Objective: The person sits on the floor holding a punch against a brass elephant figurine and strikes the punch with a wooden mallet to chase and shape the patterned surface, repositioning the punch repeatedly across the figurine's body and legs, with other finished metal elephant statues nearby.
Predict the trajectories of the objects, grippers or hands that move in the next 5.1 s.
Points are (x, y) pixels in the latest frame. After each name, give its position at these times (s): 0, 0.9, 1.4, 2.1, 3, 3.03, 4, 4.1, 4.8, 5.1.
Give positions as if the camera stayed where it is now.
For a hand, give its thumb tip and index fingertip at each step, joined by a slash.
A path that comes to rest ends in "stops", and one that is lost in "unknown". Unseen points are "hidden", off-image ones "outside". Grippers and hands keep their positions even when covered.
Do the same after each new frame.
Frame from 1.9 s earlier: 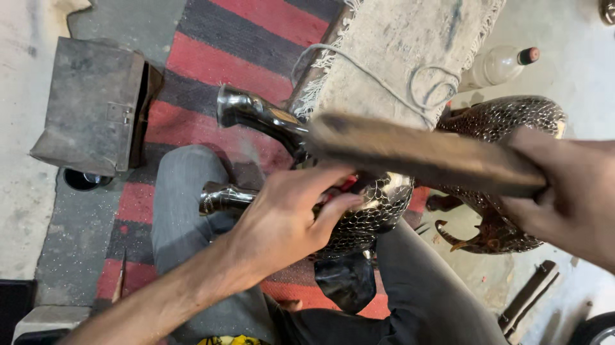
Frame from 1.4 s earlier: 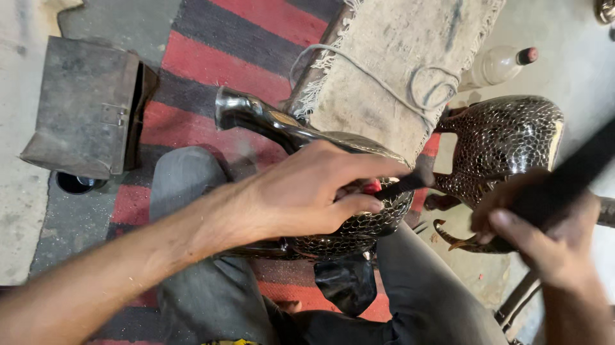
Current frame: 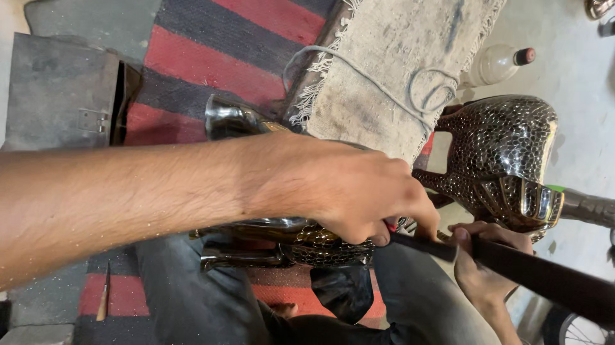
flat wooden mallet: (543, 278) (479, 272) (471, 192) (440, 79) (507, 230) (461, 220) (540, 267) (541, 270) (493, 286) (525, 281)
dark metal punch: (420, 245) (413, 246) (399, 211) (350, 184) (408, 225) (408, 229) (418, 243) (416, 254) (407, 271) (414, 268)
left hand: (374, 245)/(433, 238) (370, 237)/(419, 236) (372, 224)/(400, 203) (350, 212)/(345, 174) (374, 238)/(417, 214) (374, 238)/(418, 216) (371, 234)/(438, 240) (361, 225)/(430, 251) (368, 242)/(419, 264) (368, 235)/(422, 258)
right hand: (460, 232)/(491, 235) (456, 226)/(463, 231) (470, 217)/(481, 201) (479, 183)/(479, 145) (461, 236)/(479, 224) (462, 232)/(480, 222) (475, 230)/(508, 231) (477, 227)/(497, 236) (487, 224)/(492, 237) (477, 224)/(488, 232)

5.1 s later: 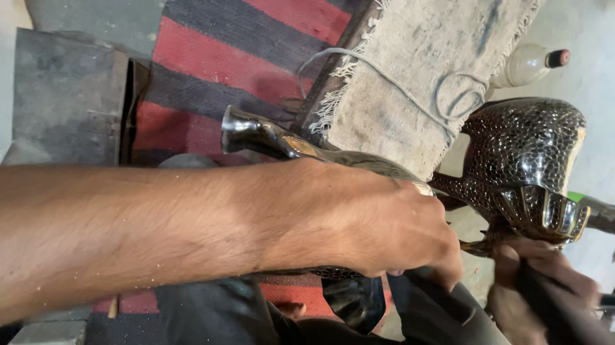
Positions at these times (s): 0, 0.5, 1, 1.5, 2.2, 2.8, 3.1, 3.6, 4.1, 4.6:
flat wooden mallet: (553, 307) (565, 274) (467, 193) (411, 144) (564, 112) (576, 270) (569, 267) (576, 102) (380, 150) (356, 180)
dark metal punch: (444, 299) (439, 265) (409, 219) (363, 199) (375, 208) (434, 264) (429, 259) (388, 220) (347, 224) (330, 230)
left hand: (394, 259)/(452, 287) (381, 231)/(450, 250) (389, 235)/(407, 199) (369, 229)/(358, 199) (374, 237)/(385, 191) (398, 268)/(457, 248) (390, 253)/(447, 252) (375, 249)/(386, 205) (348, 248)/(341, 220) (343, 247)/(326, 220)
right hand: (503, 242)/(514, 252) (484, 251)/(494, 249) (502, 228)/(512, 214) (510, 184)/(501, 144) (494, 210)/(500, 193) (515, 248)/(523, 251) (487, 245)/(505, 243) (517, 225)/(511, 195) (490, 205)/(470, 165) (499, 213)/(471, 163)

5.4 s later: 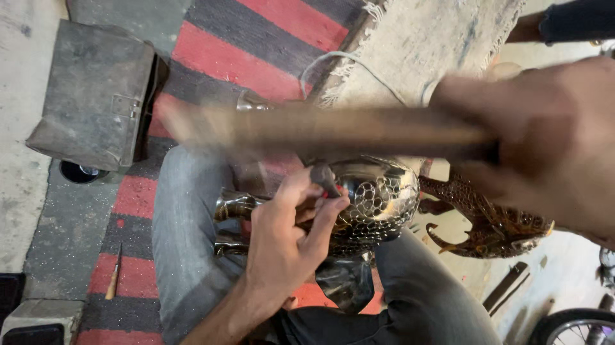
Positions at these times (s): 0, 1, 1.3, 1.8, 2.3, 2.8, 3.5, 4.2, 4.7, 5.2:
flat wooden mallet: (341, 131) (539, 134) (491, 228) (506, 229) (409, 156) (466, 214) (468, 298) (473, 339) (463, 339) outside
dark metal punch: (328, 182) (279, 216) (253, 237) (261, 226) (267, 227) (345, 265) (417, 316) (461, 302) (461, 249) (399, 272)
partly engraved brass elephant figurine: (356, 206) (356, 206) (356, 206) (356, 206) (350, 211) (420, 250) (433, 298) (452, 323) (461, 311) outside
left hand: (340, 204)/(329, 189) (290, 239)/(289, 212) (263, 255)/(259, 231) (276, 239)/(263, 210) (283, 240)/(269, 216) (362, 290)/(342, 222) outside/(426, 307) (445, 337)/(455, 291) (454, 277)/(468, 229) (417, 301)/(405, 237)
right hand: (457, 174)/(438, 125) (486, 188)/(511, 179) (442, 221)/(441, 227) (436, 222)/(447, 221) (395, 205)/(385, 193) (461, 277)/(447, 250) outside/(470, 322) outside/(442, 344) outside/(433, 330) outside/(458, 334)

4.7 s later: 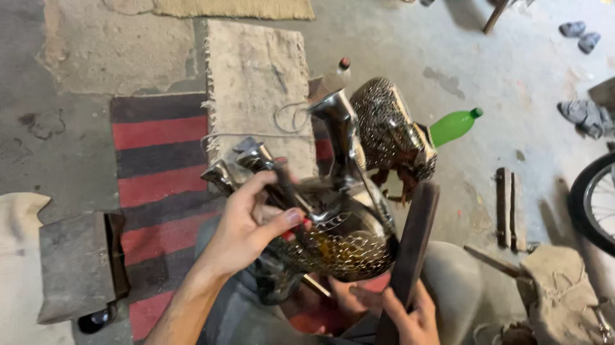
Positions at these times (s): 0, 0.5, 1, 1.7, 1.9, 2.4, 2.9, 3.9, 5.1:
flat wooden mallet: (411, 254) (414, 252) (357, 250) (415, 213) (430, 216) (494, 202) (516, 204) (459, 184) (377, 148)
dark metal punch: (291, 196) (254, 230) (171, 304) (364, 208) (360, 198) (426, 163) (446, 178) (437, 166) (380, 182)
partly engraved brass elephant figurine: (332, 230) (328, 239) (278, 265) (378, 204) (381, 197) (395, 197) stops
left hand: (295, 213)/(292, 184) (275, 239)/(248, 211) (202, 283)/(155, 296) (386, 209)/(360, 194) (383, 204)/(365, 180) (421, 185)/(421, 157) (420, 190)/(454, 171) (414, 176)/(445, 151) (392, 190)/(379, 172)
right hand: (389, 291)/(395, 264) (395, 301)/(398, 252) (360, 252)/(334, 253) (401, 255)/(408, 219) (403, 248)/(420, 210) (463, 237)/(472, 204) (469, 235)/(475, 225) (472, 194)/(478, 188) (471, 149)/(457, 124)

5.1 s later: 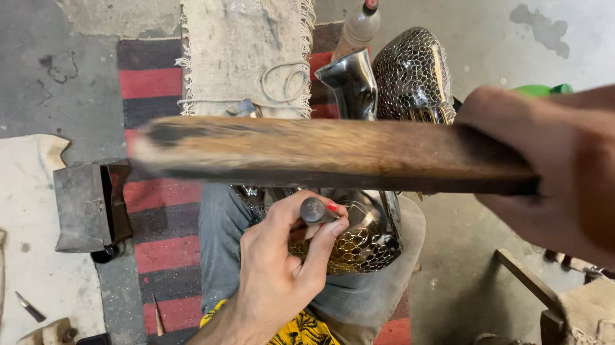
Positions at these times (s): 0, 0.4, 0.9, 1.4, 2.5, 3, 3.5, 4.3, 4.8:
flat wooden mallet: (341, 155) (285, 100) (378, 176) (533, 192) (547, 261) (449, 186) (390, 166) (355, 124) (414, 177)
dark metal punch: (317, 212) (330, 203) (343, 207) (405, 220) (426, 234) (398, 193) (359, 198) (358, 185) (409, 198)
left hand: (334, 223)/(317, 199) (340, 223)/(334, 200) (363, 221)/(371, 184) (375, 237)/(420, 204) (387, 235)/(435, 227) (377, 215)/(394, 178) (360, 214)/(353, 187) (361, 208)/(361, 183) (397, 211)/(411, 178)
right hand: (477, 180)/(466, 138) (466, 184)/(459, 139) (474, 189)/(485, 158) (480, 222)/(495, 215) (457, 248)/(482, 248) (484, 208)/(492, 192) (491, 193)/(483, 160) (470, 174)/(464, 136) (490, 201)/(495, 170)

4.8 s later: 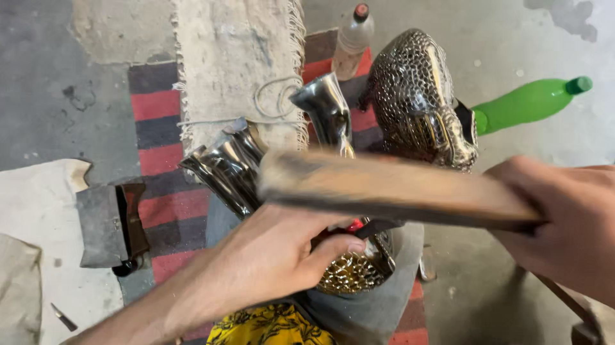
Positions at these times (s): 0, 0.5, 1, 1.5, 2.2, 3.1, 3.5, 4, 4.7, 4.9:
flat wooden mallet: (404, 192) (565, 256) (532, 275) (546, 318) (453, 201) (441, 88) (359, 178) (377, 142) (554, 228) (553, 248)
dark metal punch: (375, 227) (399, 255) (425, 254) (427, 272) (408, 223) (337, 201) (337, 211) (380, 204) (414, 242) (416, 252)
left hand: (364, 240)/(376, 207) (358, 264)/(412, 246) (389, 259)/(449, 250) (377, 249)/(456, 271) (373, 241)/(408, 207) (347, 230)/(335, 191) (346, 228)/(331, 192) (369, 233)/(367, 199) (376, 252)/(430, 227) (371, 255)/(427, 242)
right hand: (486, 217)/(489, 184) (473, 263)/(492, 246) (429, 259)/(451, 255) (468, 267)/(488, 272) (469, 227)/(488, 216) (473, 178)/(480, 151) (456, 183)/(448, 133) (469, 194)/(488, 159) (476, 244)/(494, 238) (469, 253)/(488, 247)

